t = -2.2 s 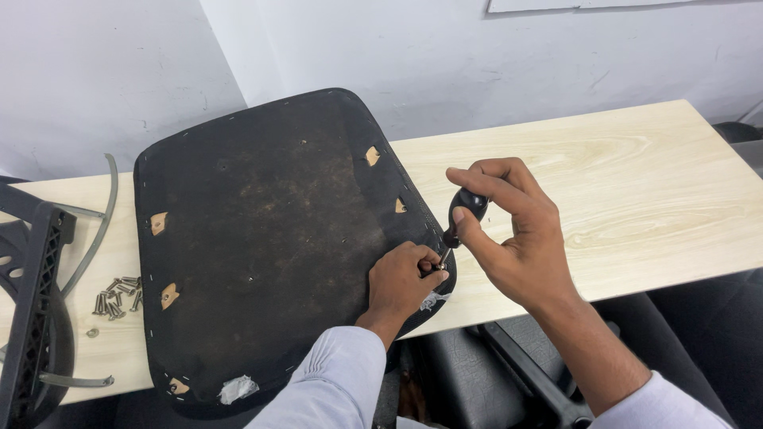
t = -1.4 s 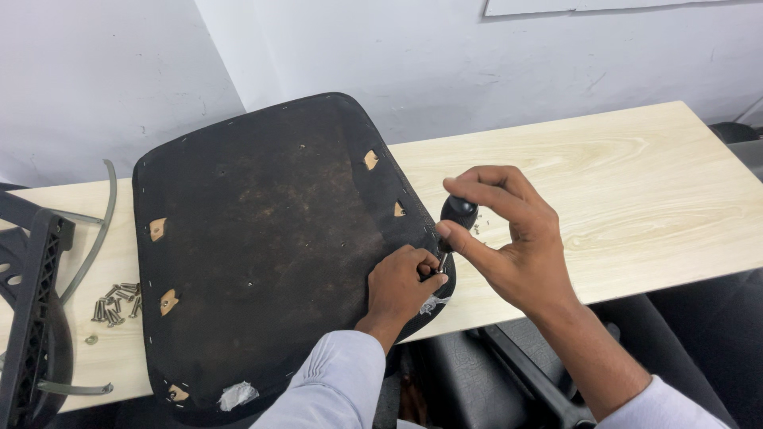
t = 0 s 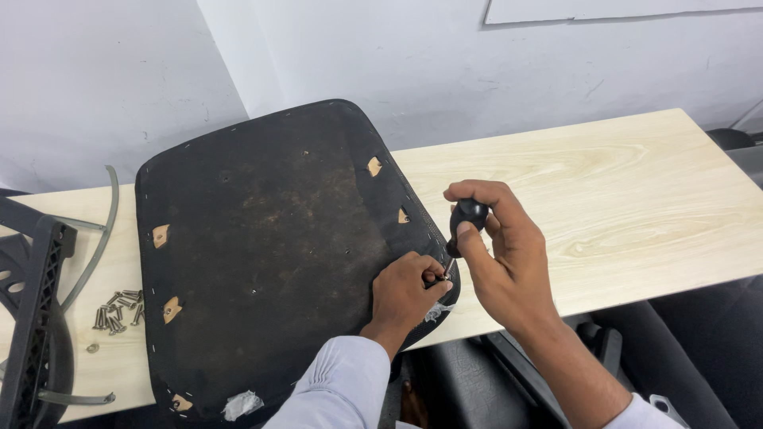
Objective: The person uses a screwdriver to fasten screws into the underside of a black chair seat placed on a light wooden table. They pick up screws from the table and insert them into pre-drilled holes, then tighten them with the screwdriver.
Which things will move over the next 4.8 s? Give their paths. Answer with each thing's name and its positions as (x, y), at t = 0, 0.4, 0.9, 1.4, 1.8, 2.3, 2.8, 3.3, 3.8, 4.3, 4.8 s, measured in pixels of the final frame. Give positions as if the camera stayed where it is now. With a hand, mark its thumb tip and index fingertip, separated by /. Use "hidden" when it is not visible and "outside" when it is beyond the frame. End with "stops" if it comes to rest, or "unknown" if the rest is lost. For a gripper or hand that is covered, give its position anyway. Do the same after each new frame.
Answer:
black-handled screwdriver: (463, 226) (454, 229) (464, 225) (479, 219) (473, 224) (471, 227) (462, 220) (462, 220) (465, 226) stops
right hand: (457, 227)/(450, 192) (444, 235)/(435, 205) (441, 231)/(454, 181) (476, 208)/(488, 166) (458, 224)/(461, 184) (444, 231)/(453, 185) (456, 226)/(455, 173) (453, 223)/(444, 190) (446, 230)/(446, 194) (471, 225)/(461, 188) (465, 225)/(456, 190)

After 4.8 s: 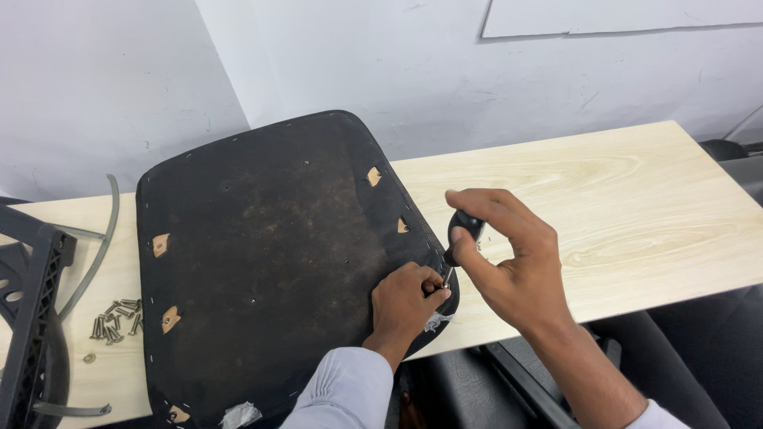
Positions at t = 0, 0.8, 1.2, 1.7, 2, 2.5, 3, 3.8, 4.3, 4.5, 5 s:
black-handled screwdriver: (461, 232) (458, 236) (460, 238) (460, 237) (462, 237) (454, 237) (452, 226) (439, 236) (442, 243) (433, 248) (440, 239)
left hand: (447, 296)/(439, 290) (446, 296)/(438, 290) (447, 295)/(438, 290) (447, 296)/(439, 291) (447, 295)/(439, 291) (448, 297)/(439, 293) (447, 298)/(439, 292) (442, 295)/(426, 302) (443, 293)/(426, 293) (439, 297)/(421, 302) (445, 289)/(424, 299)
right hand: (458, 234)/(450, 200) (452, 238)/(446, 206) (453, 239)/(448, 209) (440, 240)/(445, 208) (454, 239)/(449, 207) (433, 241)/(435, 212) (446, 235)/(448, 190) (424, 249)/(424, 205) (429, 253)/(414, 221) (408, 257)/(408, 229) (429, 245)/(417, 210)

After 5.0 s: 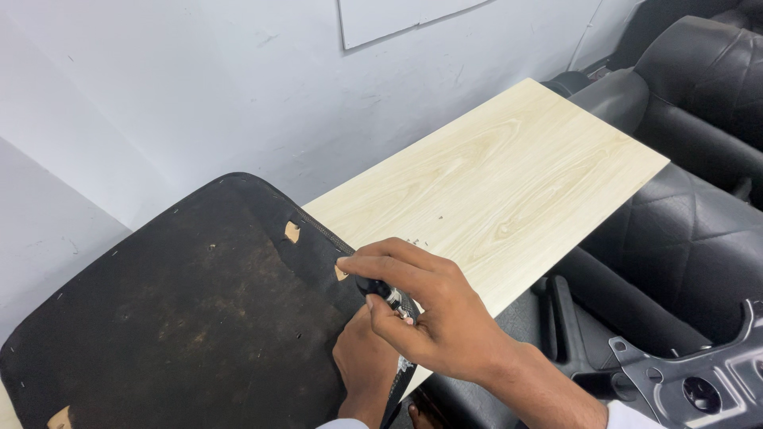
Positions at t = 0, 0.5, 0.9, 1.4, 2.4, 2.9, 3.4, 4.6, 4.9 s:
right hand: (370, 302)/(343, 271) (370, 299)/(348, 266) (350, 319)/(341, 277) (357, 306)/(344, 270) (370, 296)/(346, 264) (369, 305)/(344, 271) (377, 293)/(354, 256) (354, 296)/(342, 263) (355, 292)/(345, 261)

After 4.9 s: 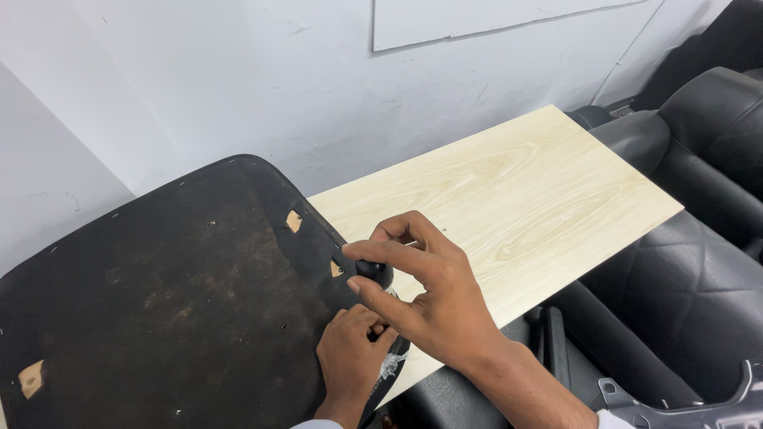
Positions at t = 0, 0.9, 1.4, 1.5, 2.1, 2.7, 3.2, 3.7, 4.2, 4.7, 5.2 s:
black-handled screwdriver: (376, 275) (377, 269) (382, 275) (382, 277) (385, 274) (380, 265) (377, 267) (388, 265) (387, 271) (393, 290) (390, 298)
left hand: (399, 330)/(384, 329) (399, 325)/(378, 336) (397, 326)/(378, 336) (398, 329)/(386, 329) (399, 327)/(391, 313) (398, 329)/(386, 325) (398, 329)/(389, 324) (398, 328)/(389, 322) (396, 334)/(385, 325) (402, 325)/(384, 329) (401, 326)/(382, 334)
right hand: (353, 288)/(348, 255) (367, 281)/(347, 240) (371, 286)/(355, 248) (354, 289)/(356, 252) (361, 285)/(359, 245) (364, 281)/(362, 222) (356, 281)/(353, 242) (381, 267)/(368, 223) (379, 286)/(364, 241) (381, 306)/(358, 260) (388, 320)/(358, 276)

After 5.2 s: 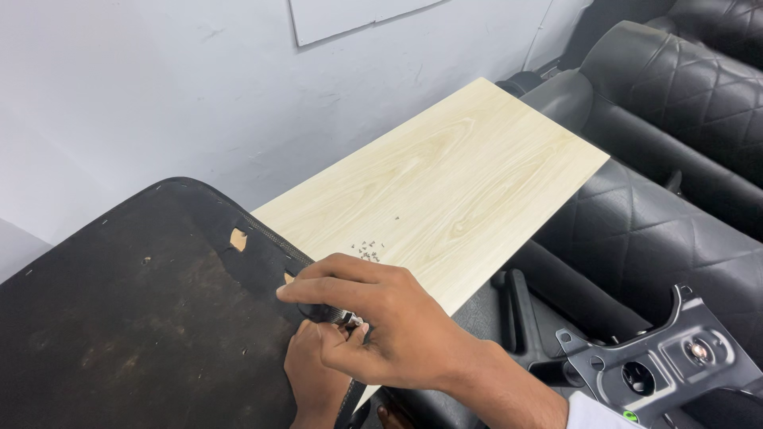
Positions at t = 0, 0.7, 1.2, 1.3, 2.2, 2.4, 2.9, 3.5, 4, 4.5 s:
black-handled screwdriver: (325, 313) (327, 304) (334, 293) (332, 295) (316, 285) (315, 282) (323, 272) (319, 284) (313, 308) (300, 308)
right hand: (326, 337)/(288, 298) (313, 326)/(292, 285) (326, 308)/(303, 270) (323, 308)/(300, 270) (307, 301)/(287, 255) (295, 300)/(289, 253) (298, 286)/(296, 236) (304, 304)/(291, 252) (288, 325)/(267, 281) (284, 330)/(262, 280)

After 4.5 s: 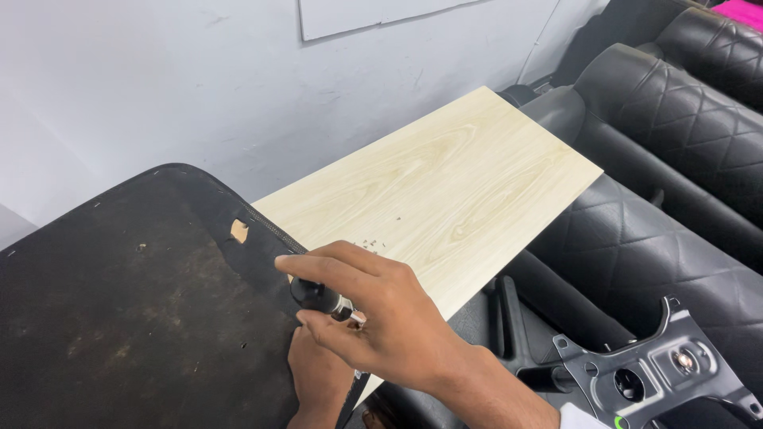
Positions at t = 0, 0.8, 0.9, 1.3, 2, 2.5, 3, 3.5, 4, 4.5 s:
black-handled screwdriver: (322, 299) (334, 294) (331, 288) (348, 278) (350, 292) (352, 291) (352, 291) (354, 293) (355, 292) (348, 292)
right hand: (306, 320)/(285, 269) (311, 310)/(295, 269) (324, 308)/(302, 264) (333, 296)/(321, 250) (329, 309)/(313, 269) (332, 309)/(315, 265) (331, 311)/(317, 269) (330, 311)/(318, 266) (336, 312)/(322, 256) (336, 310)/(319, 263)

